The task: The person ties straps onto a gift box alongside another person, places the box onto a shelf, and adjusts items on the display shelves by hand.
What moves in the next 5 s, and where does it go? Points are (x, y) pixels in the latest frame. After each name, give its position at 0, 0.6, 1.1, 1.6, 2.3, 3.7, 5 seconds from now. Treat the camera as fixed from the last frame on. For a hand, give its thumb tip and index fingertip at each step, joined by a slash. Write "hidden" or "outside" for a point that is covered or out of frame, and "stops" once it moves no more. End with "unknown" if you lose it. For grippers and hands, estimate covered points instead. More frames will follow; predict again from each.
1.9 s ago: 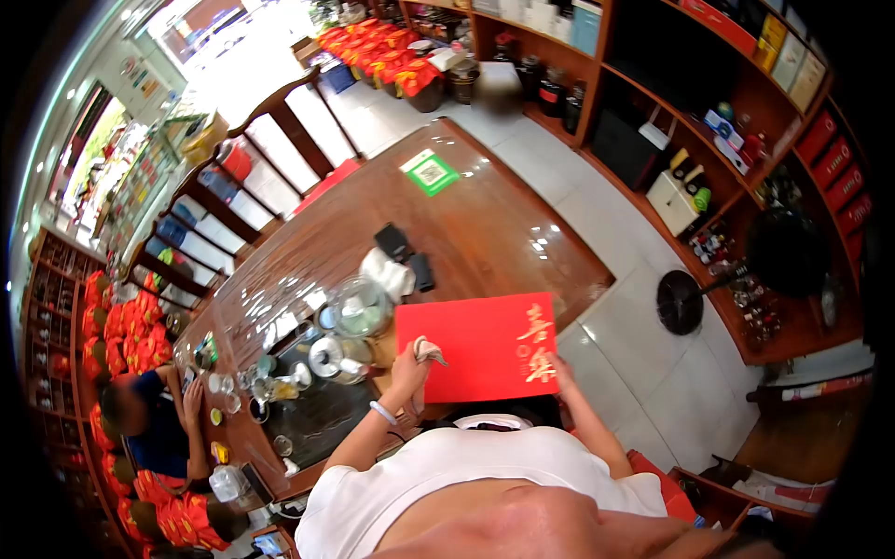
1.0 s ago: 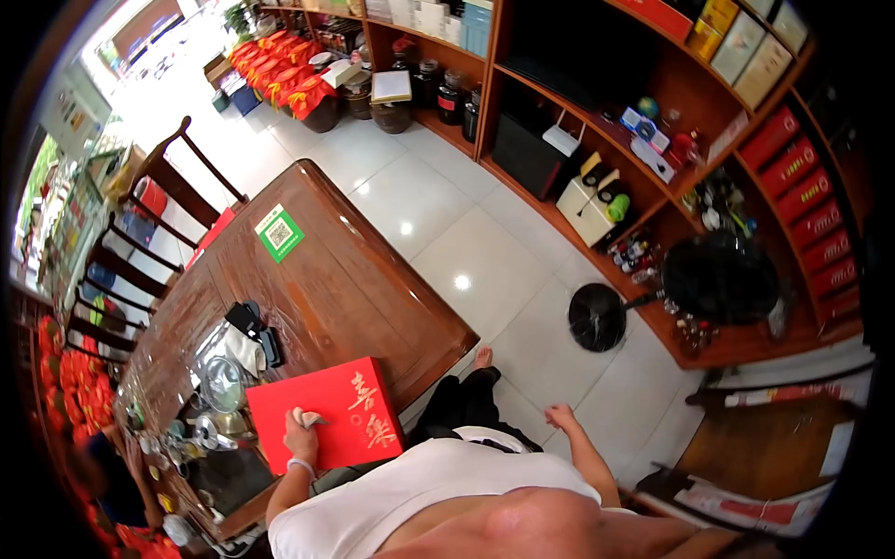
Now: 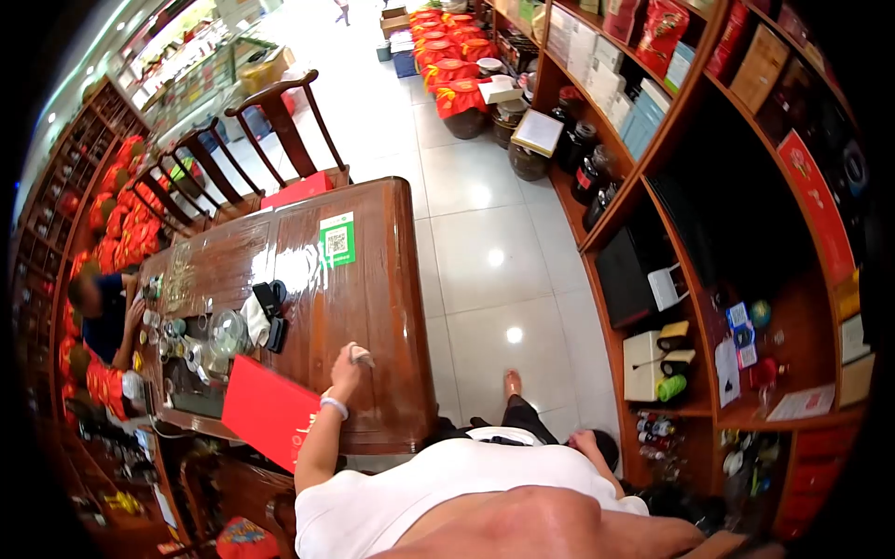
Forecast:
red paper gift bag with ribbon handles: (298, 191) (298, 191) (298, 191) (298, 191) (288, 195) (302, 85) (282, 289)
pinkish-beige wiping cloth: (361, 355) (403, 353) (372, 347) (374, 232) (380, 242) (392, 217) (412, 372)
left hand: (359, 354)/(353, 346) (405, 362)/(390, 363) (376, 340)/(379, 359) (378, 230)/(371, 235) (384, 233)/(373, 244) (372, 216)/(376, 228) (387, 398)/(388, 400)
right hand: (569, 435)/(568, 439) (586, 314)/(587, 318) (525, 245)/(528, 248) (449, 189)/(455, 189) (326, 180)/(326, 173) (357, 105)/(358, 101) (346, 240)/(342, 236)

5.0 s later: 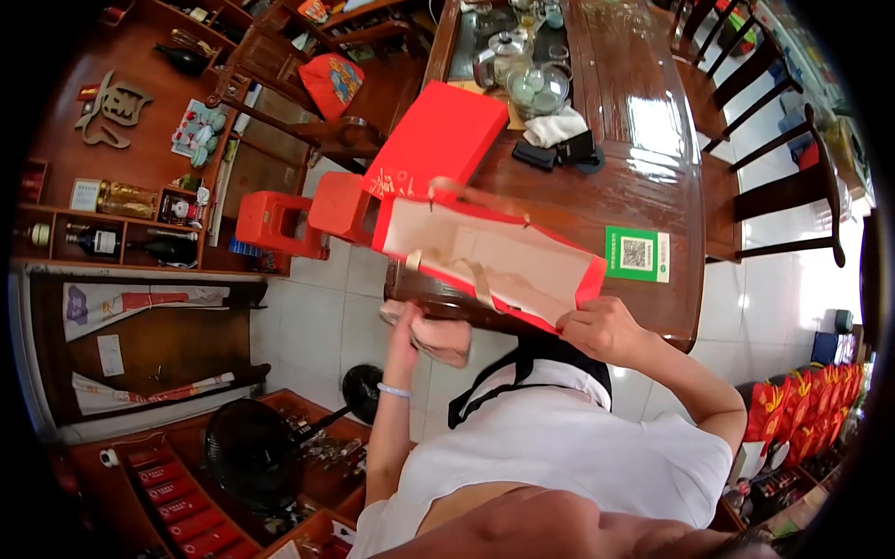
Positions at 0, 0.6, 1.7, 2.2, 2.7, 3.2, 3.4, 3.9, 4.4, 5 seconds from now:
red paper gift bag with ribbon handles: (487, 260) (502, 254) (492, 270) (495, 275) (499, 277) (500, 283) (499, 288) (500, 289) (507, 281) (503, 278)
pinkish-beige wiping cloth: (435, 335) (373, 260) (390, 249) (392, 264) (382, 264) (390, 266) (406, 283) (410, 271) stops
left hand: (410, 307)/(413, 303) (384, 242)/(388, 233) (409, 221)/(405, 213) (402, 246)/(402, 229) (393, 250)/(393, 244) (401, 256)/(402, 246) (418, 280)/(421, 270) (391, 235)/(395, 236) (373, 197)/(385, 203) (372, 177)/(381, 178)
right hand: (573, 334)/(576, 334) (543, 375)/(544, 368) (513, 366)/(516, 357) (540, 364)/(544, 357) (539, 349)/(553, 334) (510, 342)/(517, 333) (506, 345)/(513, 339) (508, 345)/(513, 339) (513, 328)/(524, 323) (492, 255)/(505, 244)

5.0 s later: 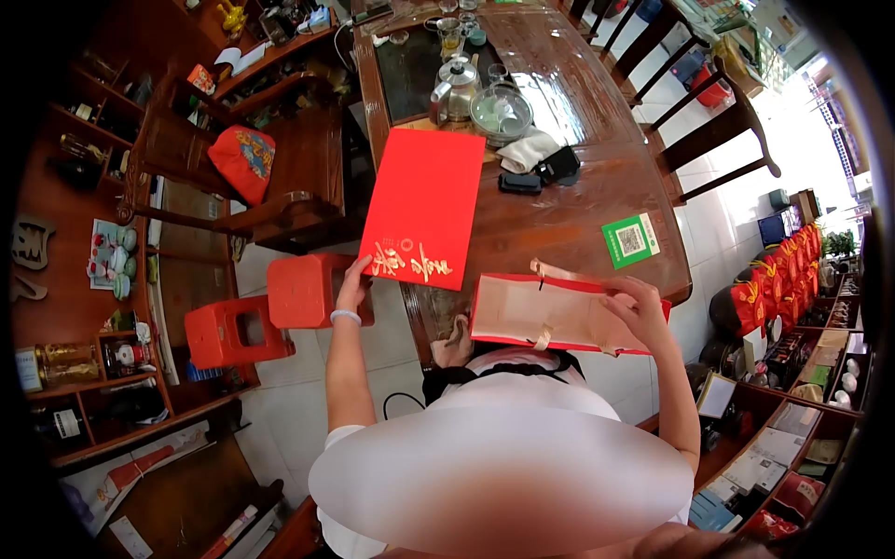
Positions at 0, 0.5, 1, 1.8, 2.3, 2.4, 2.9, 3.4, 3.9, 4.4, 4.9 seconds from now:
red gift box with gold characters: (424, 207) (419, 205) (431, 200) (451, 86) (614, 202) (659, 244) (663, 276) (641, 295) (639, 292) (628, 296) (638, 305)
red paper gift bag with ribbon handles: (562, 313) (562, 313) (562, 313) (562, 313) (562, 313) (562, 313) (589, 334) (600, 344) (591, 334) (602, 339) (607, 342)
left hand: (364, 256)/(369, 254) (376, 232)/(378, 231) (376, 233)/(383, 237) (403, 236)/(390, 190) (555, 324)/(554, 265) (546, 320)/(552, 264) (568, 340)/(566, 317) (553, 336)/(555, 322) (557, 348)/(565, 340) (567, 349)/(566, 339) (553, 382)/(558, 381)
right hand: (606, 301)/(609, 287) (484, 216)/(493, 227) (477, 197)/(459, 216) (574, 85)/(547, 64) (748, 336)/(786, 221) (738, 351)/(789, 266) (726, 383)/(776, 321) (708, 380)/(743, 310) (703, 358)/(729, 298) (697, 360)/(722, 299) (679, 357)/(697, 302)

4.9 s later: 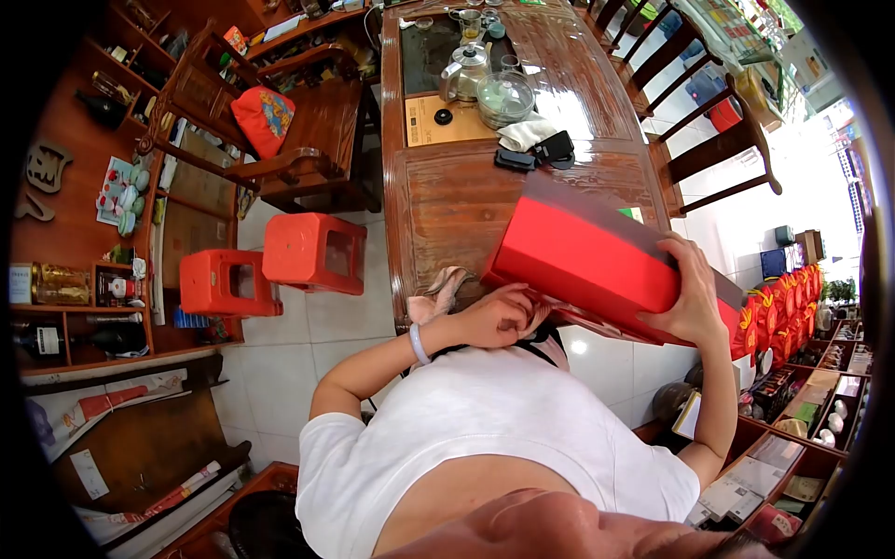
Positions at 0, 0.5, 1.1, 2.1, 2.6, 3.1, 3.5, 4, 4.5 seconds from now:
red gift box with gold characters: (608, 261) (583, 272) (549, 281) (559, 283) stops
red paper gift bag with ribbon handles: (580, 313) (578, 320) (563, 277) (549, 283) (553, 281) (562, 286) (574, 289) (570, 283) (563, 279)
left hand: (515, 331)/(520, 329) (515, 342)/(526, 330) (502, 332)/(515, 317) (514, 250)/(519, 244) (511, 243)/(517, 236) (508, 250)/(514, 243) (529, 238)/(533, 226) (554, 250)/(566, 226) (541, 238)/(542, 232)
right hand: (648, 310)/(663, 245) (604, 304)/(615, 254) (558, 308)/(563, 272) (563, 238)/(563, 234) (569, 228)/(572, 227) (546, 250)/(544, 244) (591, 250)/(588, 241) (606, 258)/(600, 252) (587, 255)/(589, 248)

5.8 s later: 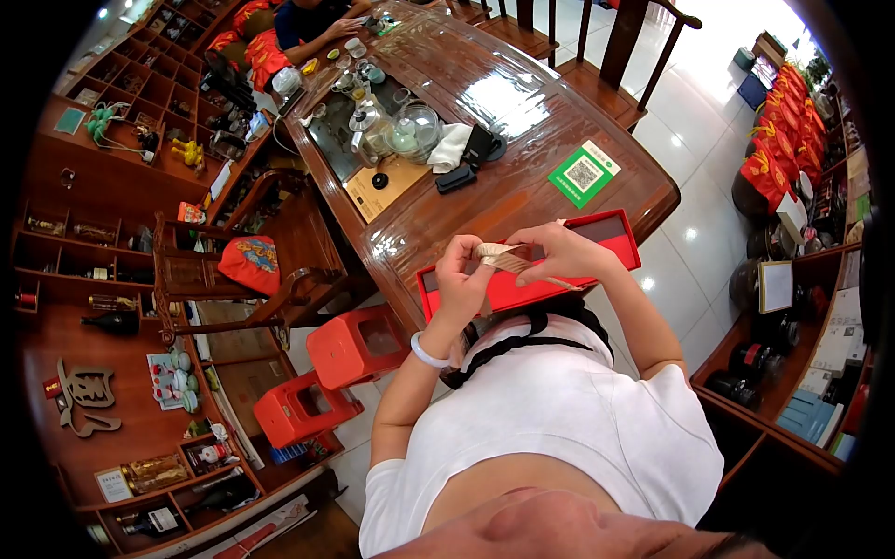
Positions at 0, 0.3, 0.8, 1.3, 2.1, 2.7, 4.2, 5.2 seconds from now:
left hand: (491, 256)/(483, 246) (482, 266)/(466, 280) (475, 259)/(482, 263) (473, 252)/(479, 248) (464, 245)/(466, 241) (469, 241)/(468, 239) (504, 285)/(500, 276) (452, 258)/(463, 252)
right hand: (523, 283)/(510, 253) (543, 258)/(539, 225) (570, 297)/(563, 282) (563, 281)/(565, 274) (545, 290)/(544, 279) (569, 277)/(567, 270) (586, 231)/(583, 222) (568, 283)/(565, 278)

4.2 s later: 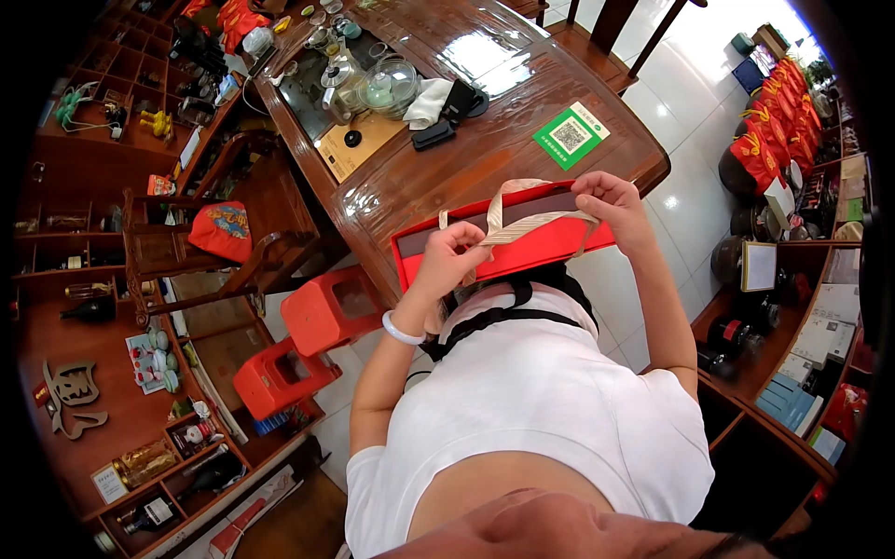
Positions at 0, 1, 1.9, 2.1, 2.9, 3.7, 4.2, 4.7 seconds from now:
left hand: (487, 252)/(483, 243) (431, 223)/(443, 217) (456, 231)/(462, 226) (456, 229)/(463, 221) (490, 247)/(498, 232) (457, 226)/(466, 218) (510, 279)/(518, 265) (499, 295)/(507, 290)
right hand: (580, 199)/(577, 188) (556, 253)/(552, 247) (554, 231)/(555, 236) (546, 236)/(547, 244) (561, 204)/(560, 194) (553, 224)/(554, 225) (576, 262)/(566, 273) (579, 265)/(571, 257)

